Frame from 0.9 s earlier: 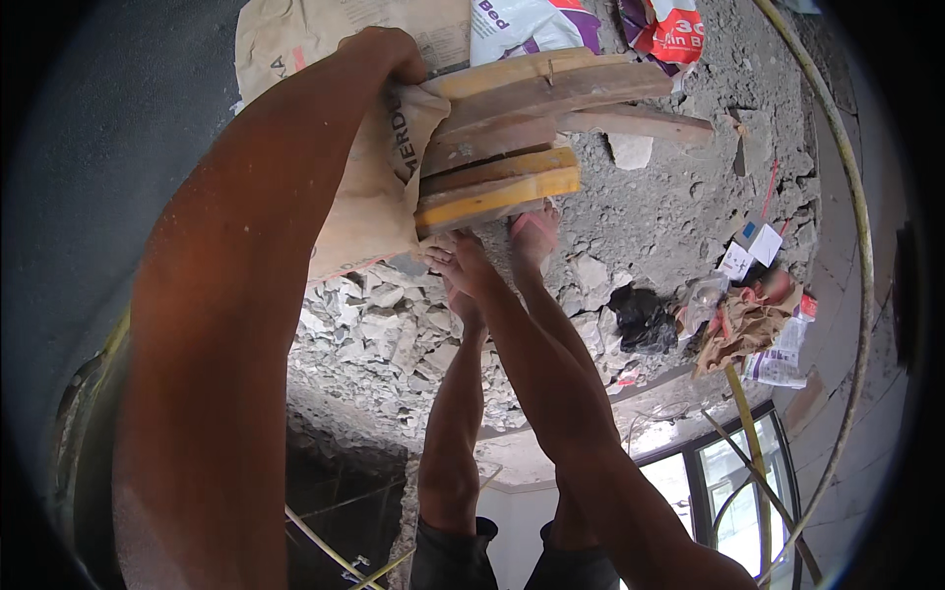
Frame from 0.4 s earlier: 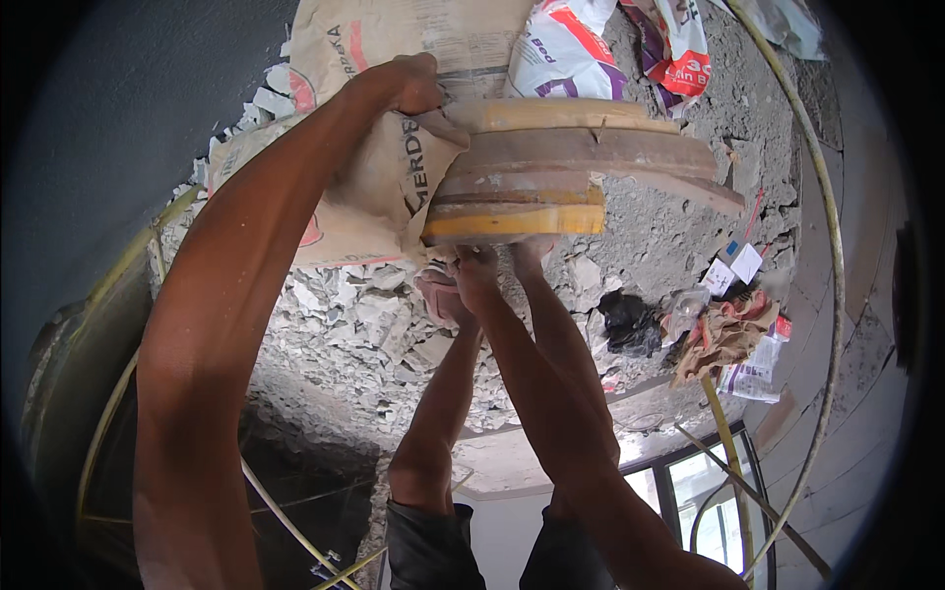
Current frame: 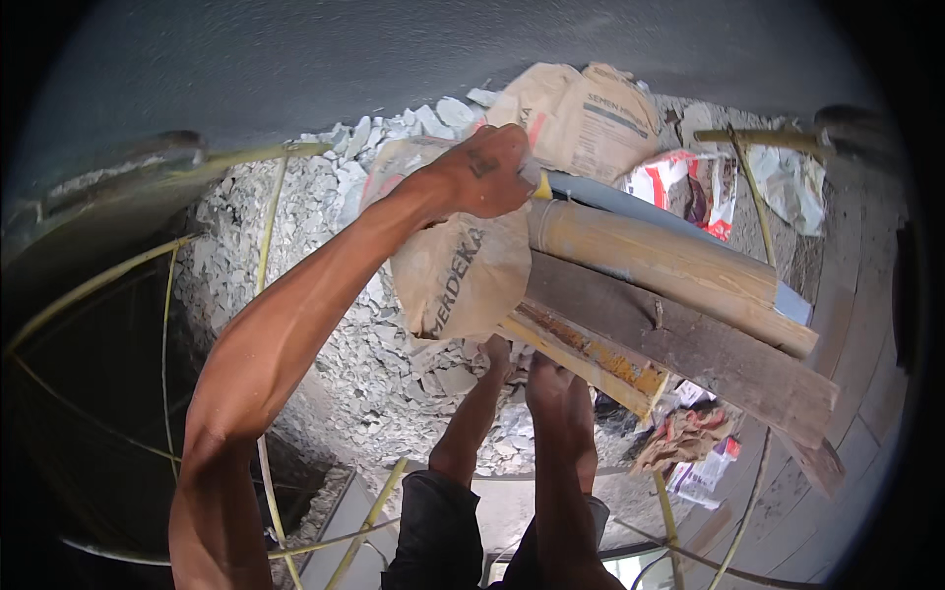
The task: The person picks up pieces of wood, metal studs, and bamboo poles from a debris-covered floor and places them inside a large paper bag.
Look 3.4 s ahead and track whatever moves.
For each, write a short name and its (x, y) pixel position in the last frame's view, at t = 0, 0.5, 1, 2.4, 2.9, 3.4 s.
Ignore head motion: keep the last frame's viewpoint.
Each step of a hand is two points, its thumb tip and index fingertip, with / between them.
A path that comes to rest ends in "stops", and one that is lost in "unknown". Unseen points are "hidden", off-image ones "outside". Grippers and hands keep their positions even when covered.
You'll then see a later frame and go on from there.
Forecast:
brown paper cement sack filled with wood and poles: (495, 265) (534, 222) (571, 177) (460, 542) (433, 533) (432, 529)
left hand: (517, 185)/(496, 180) (436, 209)/(440, 185) (495, 180)/(495, 182) (458, 553)/(462, 544) (462, 559)/(467, 549) (482, 569)/(486, 559)
right hand: (545, 339)/(541, 333) (658, 231)/(657, 216) (676, 193)/(679, 181) (416, 522)/(428, 515) (393, 520)/(392, 510) (407, 512)/(405, 506)

